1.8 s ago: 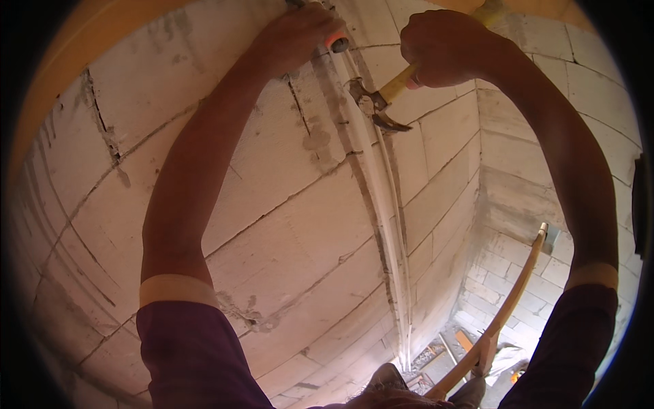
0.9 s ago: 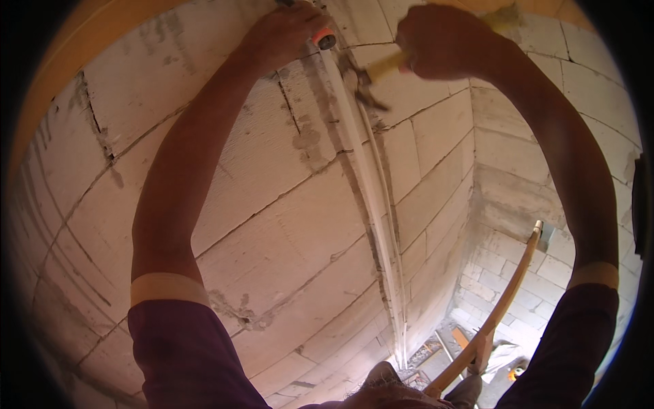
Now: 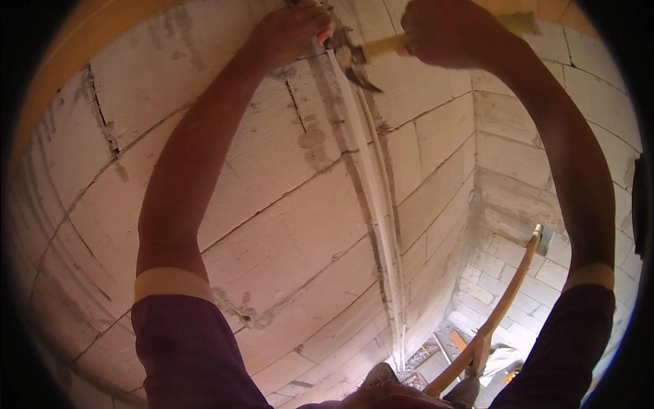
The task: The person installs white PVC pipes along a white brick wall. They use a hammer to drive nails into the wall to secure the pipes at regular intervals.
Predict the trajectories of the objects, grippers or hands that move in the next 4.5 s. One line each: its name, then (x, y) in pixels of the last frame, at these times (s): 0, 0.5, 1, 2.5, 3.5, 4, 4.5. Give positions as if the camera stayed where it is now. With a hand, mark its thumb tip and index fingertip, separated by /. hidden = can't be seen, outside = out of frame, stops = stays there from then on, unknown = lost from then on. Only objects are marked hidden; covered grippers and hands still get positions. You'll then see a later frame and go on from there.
claw hammer with yellow handle: (382, 47) (410, 105) (399, 99) (392, 85) (392, 76) (386, 85) (383, 80)
left hand: (298, 35)/(330, 16) (302, 40)/(343, 20) (301, 41)/(343, 20) (296, 33)/(333, 17) (301, 34)/(328, 20) (315, 37)/(324, 25) (312, 32)/(323, 21)
right hand: (420, 56)/(430, 49) (440, 113)/(455, 102) (423, 90)/(435, 79) (424, 94)/(433, 86) (423, 74)/(435, 70) (406, 78)/(415, 68) (404, 74)/(411, 66)

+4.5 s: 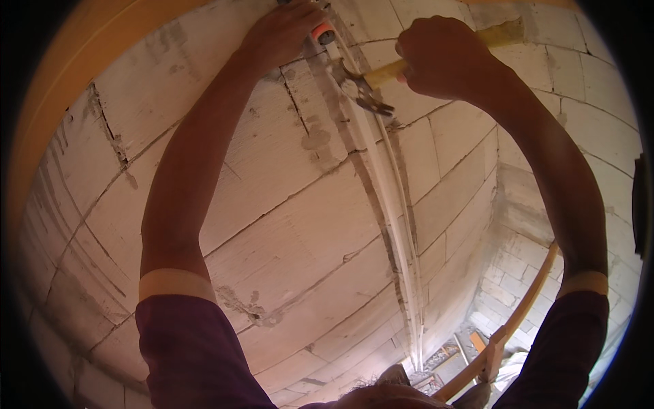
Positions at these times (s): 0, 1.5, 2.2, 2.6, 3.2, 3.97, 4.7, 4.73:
claw hammer with yellow handle: (384, 74) (378, 78) (469, 134) (508, 220) (495, 199) (397, 88) (427, 102) (434, 108)
chisel with orange grip: (318, 28) (317, 27) (304, 3) outside hidden hidden hidden hidden
left hand: (310, 31)/(320, 18) (316, 31)/(320, 20) (303, 15)/outside outside outside outside outside outside
right hand: (405, 66)/(412, 57) (409, 78)/(413, 72) (487, 158)/(504, 159) (518, 236)/(517, 255) (497, 216)/(488, 226) outside/(415, 9) outside/(407, 6) outside/(420, 12)

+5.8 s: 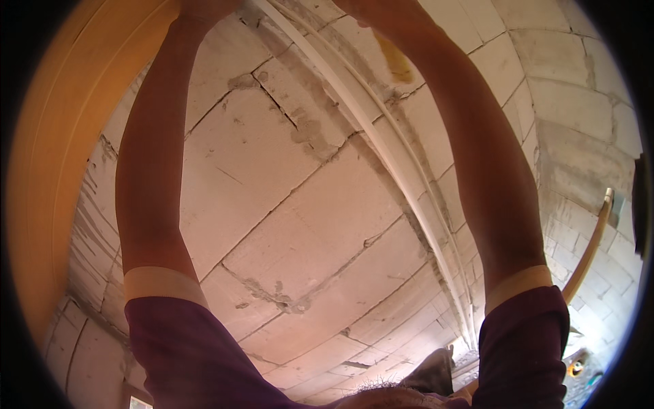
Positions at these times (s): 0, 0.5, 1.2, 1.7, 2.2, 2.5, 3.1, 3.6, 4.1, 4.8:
claw hammer with yellow handle: (391, 53) (449, 80) (422, 76) (372, 67) (413, 60) (515, 96) (543, 208) (488, 275) (418, 293) (382, 332)
chisel with orange grip: hidden hidden hidden hidden hidden hidden (217, 59) (326, 140) (403, 312) (368, 327)
left hand: outside outside outside outside outside outside (210, 65)/(206, 54) (345, 156)/(333, 145) (423, 314)/(422, 290) (384, 330)/(381, 321)
right hand: outside outside outside outside outside outside (540, 228)/(534, 248) (487, 291)/(472, 299) (427, 310)/(432, 297) (381, 110)/(391, 91)

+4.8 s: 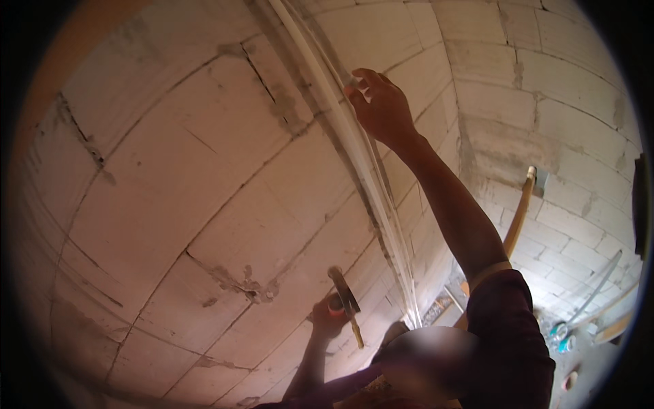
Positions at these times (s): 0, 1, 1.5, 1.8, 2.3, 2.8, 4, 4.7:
claw hammer with yellow handle: (350, 310) (342, 326) (350, 328) (357, 324) (359, 323) (361, 322) (361, 327) (357, 327)
chisel with orange grip: (335, 308) (333, 335) (338, 330) (344, 328) (346, 324) (349, 326) (347, 329) (344, 329)
long white PVC pipe: (353, 143) (339, 148) (326, 147) (334, 141) (332, 138) (331, 139) (330, 149) (337, 138)
left hand: (352, 307)/(346, 300) (351, 332)/(346, 327) (358, 331)/(353, 324) (362, 329)/(357, 323) stops
right hand: (350, 93)/(357, 78) (293, 65)/(286, 41) (287, 57)/(277, 39) (284, 51)/(273, 22) (269, 27)/(259, 6) (245, 7)/(244, 0) (269, 57)/(272, 55) (282, 48)/(288, 49)

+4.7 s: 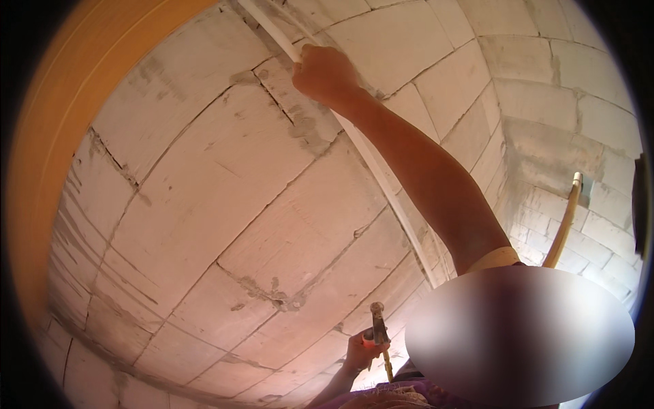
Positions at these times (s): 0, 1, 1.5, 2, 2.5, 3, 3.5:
long white PVC pipe: (365, 153) (376, 154) (371, 150) (380, 146) stops
right hand: (299, 70)/(307, 70) (310, 65)/(309, 51) (276, 19)/(274, 13) (272, 14)/(277, 9) (268, 17)/(279, 9) outside outside/(396, 1)

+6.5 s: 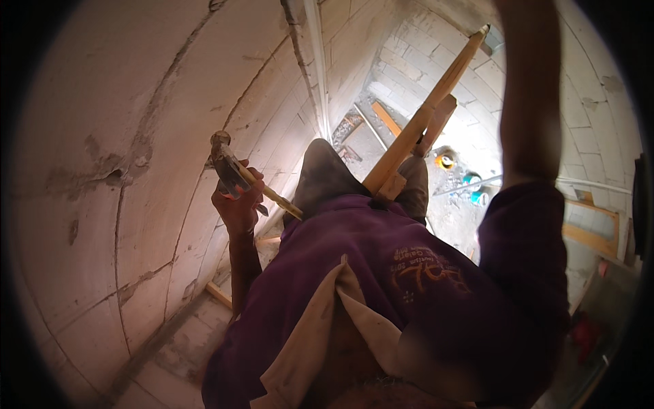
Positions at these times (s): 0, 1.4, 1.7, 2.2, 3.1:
claw hammer with yellow handle: (253, 181) (241, 163) (240, 172) (243, 173) (250, 179)
chisel with orange grip: (236, 192) (213, 169) (219, 178) (218, 179) (224, 184)
left hand: (259, 183)/(243, 162) (234, 145)/(218, 129) (239, 163)/(224, 149) (240, 163)/(224, 151) (246, 169)/(230, 154)

